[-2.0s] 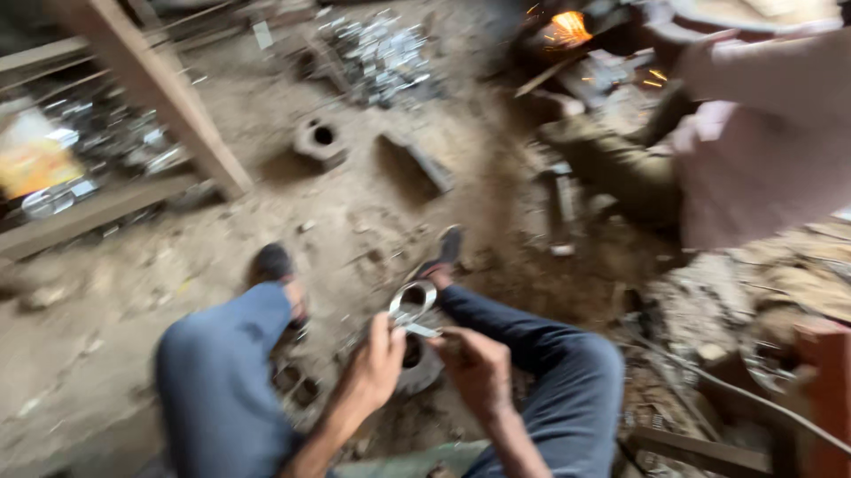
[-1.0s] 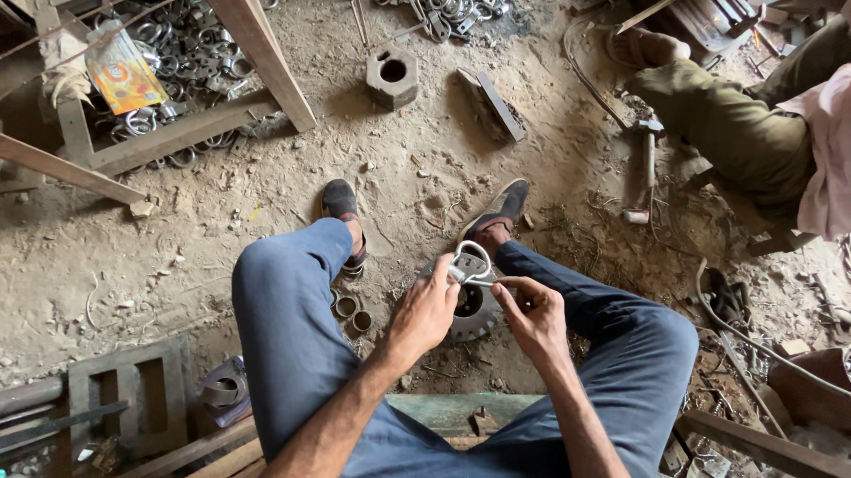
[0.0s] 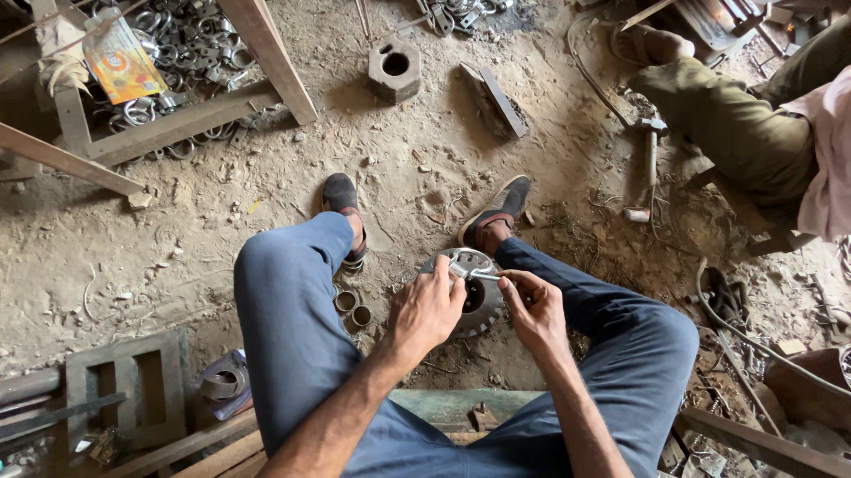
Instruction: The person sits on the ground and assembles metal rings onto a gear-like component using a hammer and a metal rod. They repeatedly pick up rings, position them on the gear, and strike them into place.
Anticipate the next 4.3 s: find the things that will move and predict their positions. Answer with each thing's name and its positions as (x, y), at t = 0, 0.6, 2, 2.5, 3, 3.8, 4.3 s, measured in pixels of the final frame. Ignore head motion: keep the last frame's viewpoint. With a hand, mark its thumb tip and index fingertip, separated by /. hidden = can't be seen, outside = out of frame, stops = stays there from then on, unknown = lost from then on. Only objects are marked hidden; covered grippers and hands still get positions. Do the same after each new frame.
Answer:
right hand: (501, 281)/(499, 277) (491, 292)/(489, 284) (488, 287)/(487, 293) (483, 296)/(488, 290) (483, 292)/(489, 287) (481, 295)/(482, 286) (479, 291)/(482, 288)

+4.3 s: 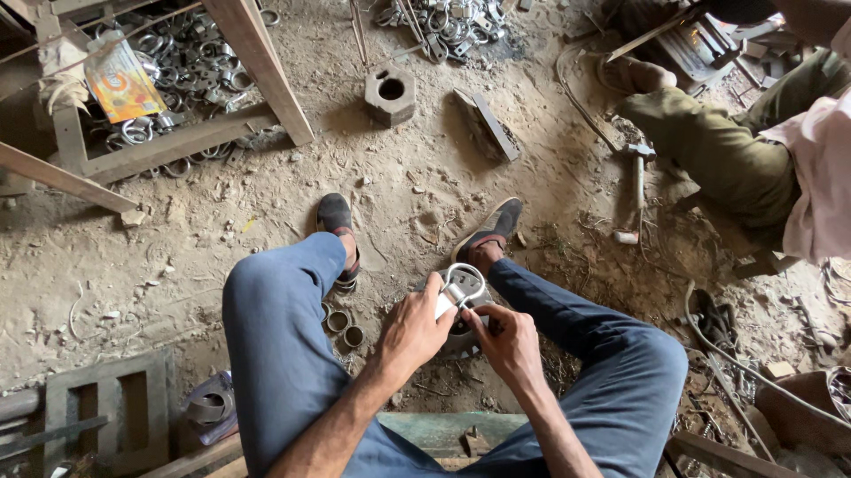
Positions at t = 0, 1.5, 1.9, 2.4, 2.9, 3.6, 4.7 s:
shiny metal ring fitting with pronged shank: (459, 288) (468, 285) (473, 283) (486, 287) (480, 300) (495, 275) (449, 275)
left hand: (452, 304)/(439, 290) (473, 296)/(464, 282) (473, 303)/(464, 276) (471, 310)/(469, 283) (484, 307)/(479, 289) (488, 292)/(482, 277) (454, 289)/(456, 286)
right hand: (469, 314)/(472, 311) (474, 316)/(483, 303) (486, 304)/(490, 295) (487, 304)/(496, 275) (495, 309)/(483, 312) (507, 302)/(491, 309) (508, 304)/(501, 281)

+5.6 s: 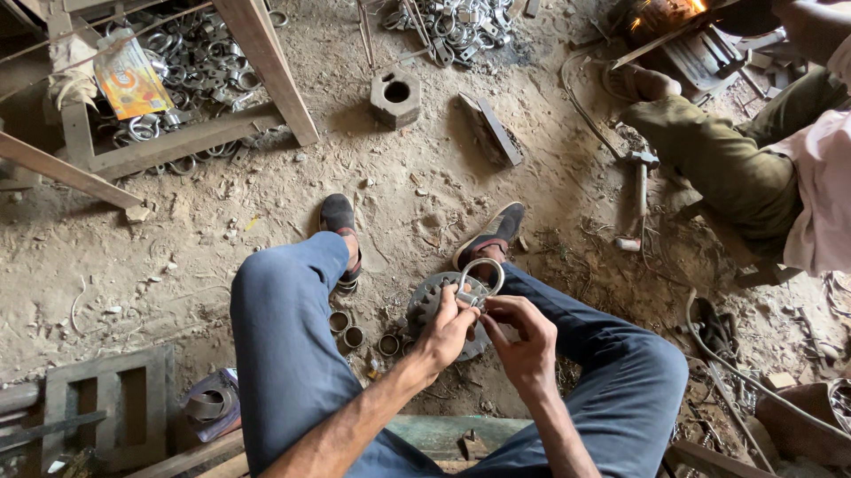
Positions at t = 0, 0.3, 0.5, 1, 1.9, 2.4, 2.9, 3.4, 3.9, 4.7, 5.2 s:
left hand: (472, 308)/(469, 292) (463, 298)/(468, 298) (464, 300)/(468, 299) (463, 296)/(466, 288) (462, 294)/(463, 285) (460, 294)/(464, 286) (467, 299)/(469, 295) (466, 300)/(468, 295) (469, 299)/(472, 292) (466, 294)/(466, 296) (463, 292)/(462, 296)
right hand: (481, 320)/(490, 298) (481, 317)/(490, 302) (482, 316)/(489, 303) (485, 314)/(485, 301) (501, 321)/(490, 304) (506, 320)/(491, 305) (486, 313)/(489, 310) (485, 314)/(484, 307) (489, 309)/(474, 303) (486, 316)/(486, 303) (482, 318)/(482, 307)

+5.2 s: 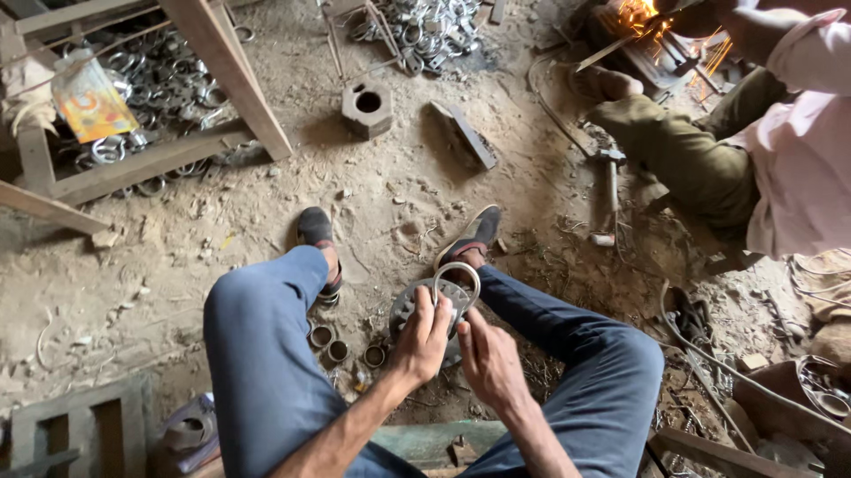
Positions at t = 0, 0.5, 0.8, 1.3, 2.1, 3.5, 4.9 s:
shiny metal ring fitting with pronged shank: (455, 293) (459, 293) (462, 278) (426, 280) (437, 275) (429, 334) (434, 263)
small steel wrench: hidden hidden hidden hidden hidden (456, 346) (463, 307)
left hand: (441, 298)/(441, 301) (447, 298)/(444, 298) (451, 285)/(457, 282) (439, 268)/(428, 274) (437, 265)/(437, 270) (415, 307)/(427, 320) (419, 261)/(427, 262)
right hand: (461, 323)/(461, 311) (466, 315)/(455, 321) (483, 321)/(484, 317) unknown

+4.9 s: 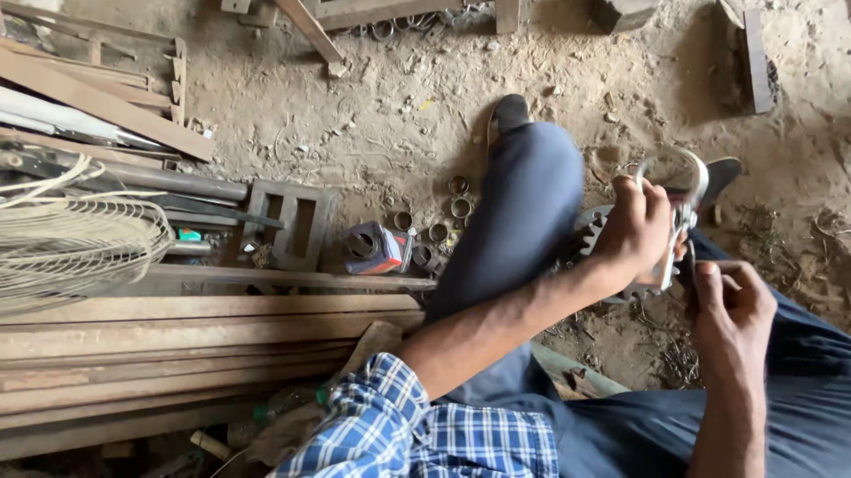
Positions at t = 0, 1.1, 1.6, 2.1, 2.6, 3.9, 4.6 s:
shiny metal ring fitting with pronged shank: (677, 206) (769, 236) (725, 210) (680, 235) (705, 247) (640, 263) (676, 228)
small steel wrench: (691, 266) hidden (719, 280) (713, 264) (728, 281) (672, 293) (724, 276)
left hand: (659, 197)/(666, 202) (828, 249)/(774, 240) (780, 240)/(744, 189) (713, 187)/(666, 196) (730, 227)/(715, 209) (649, 186)/(630, 215) (714, 197)/(689, 216)
right hand: (705, 269)/(699, 278) (761, 281)/(774, 277) (733, 278)/(740, 265) (708, 281)/(713, 266) (687, 284)/(686, 277) (643, 298)/(672, 264) (690, 283)/(692, 260)

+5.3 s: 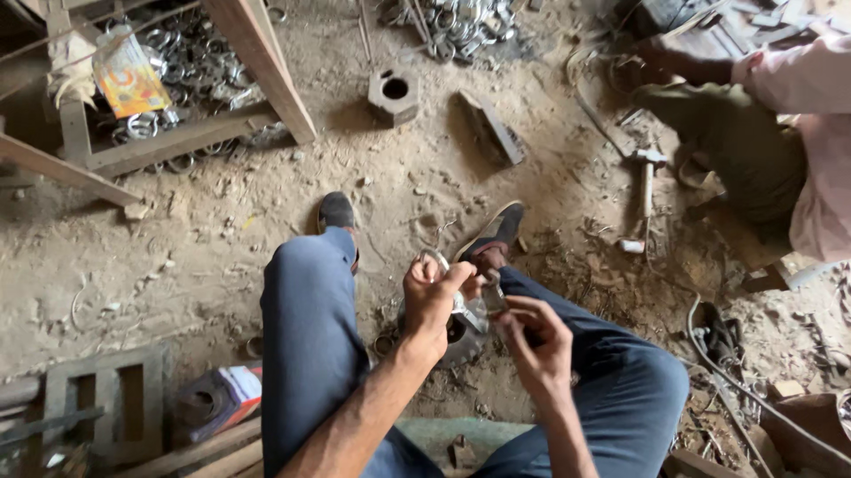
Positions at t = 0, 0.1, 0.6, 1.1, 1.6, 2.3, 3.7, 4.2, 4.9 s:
shiny metal ring fitting with pronged shank: (452, 292) (449, 287) (468, 315) (442, 291) (421, 277) (430, 318) (445, 274) (453, 268) (467, 282)
small steel wrench: (495, 295) (501, 290) (497, 333) (491, 328) (445, 311) (459, 329) (441, 355) (466, 317) (472, 313)
left hand: (465, 265)/(447, 273) (465, 262)/(443, 271) (489, 306)/(462, 293) (450, 259)/(427, 270) (425, 241)/(401, 258) (450, 266)/(440, 292) (452, 267)/(438, 255) (465, 282)/(450, 256) (458, 275)/(464, 272)
right hand: (506, 314)/(507, 295) (513, 311)/(511, 298) (504, 336)/(498, 329) (497, 309)/(498, 308) (456, 346)/(464, 303) (484, 336)/(471, 314) (448, 358)/(431, 352) (476, 330)/(458, 335) (481, 325)/(469, 325)

